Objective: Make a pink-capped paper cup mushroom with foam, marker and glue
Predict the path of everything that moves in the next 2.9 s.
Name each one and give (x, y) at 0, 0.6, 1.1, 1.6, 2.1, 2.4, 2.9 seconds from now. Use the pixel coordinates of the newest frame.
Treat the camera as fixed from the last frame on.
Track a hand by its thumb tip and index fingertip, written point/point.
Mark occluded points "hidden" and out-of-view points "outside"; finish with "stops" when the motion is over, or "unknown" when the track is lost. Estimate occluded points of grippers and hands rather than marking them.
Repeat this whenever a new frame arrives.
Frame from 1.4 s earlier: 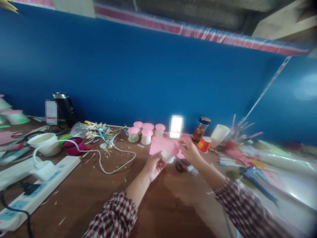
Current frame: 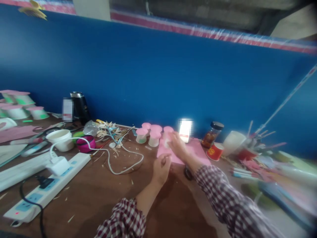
right hand: (170, 141)/(168, 132) (163, 141)/(164, 133) (164, 142)/(167, 133) (167, 143)/(169, 134) stops

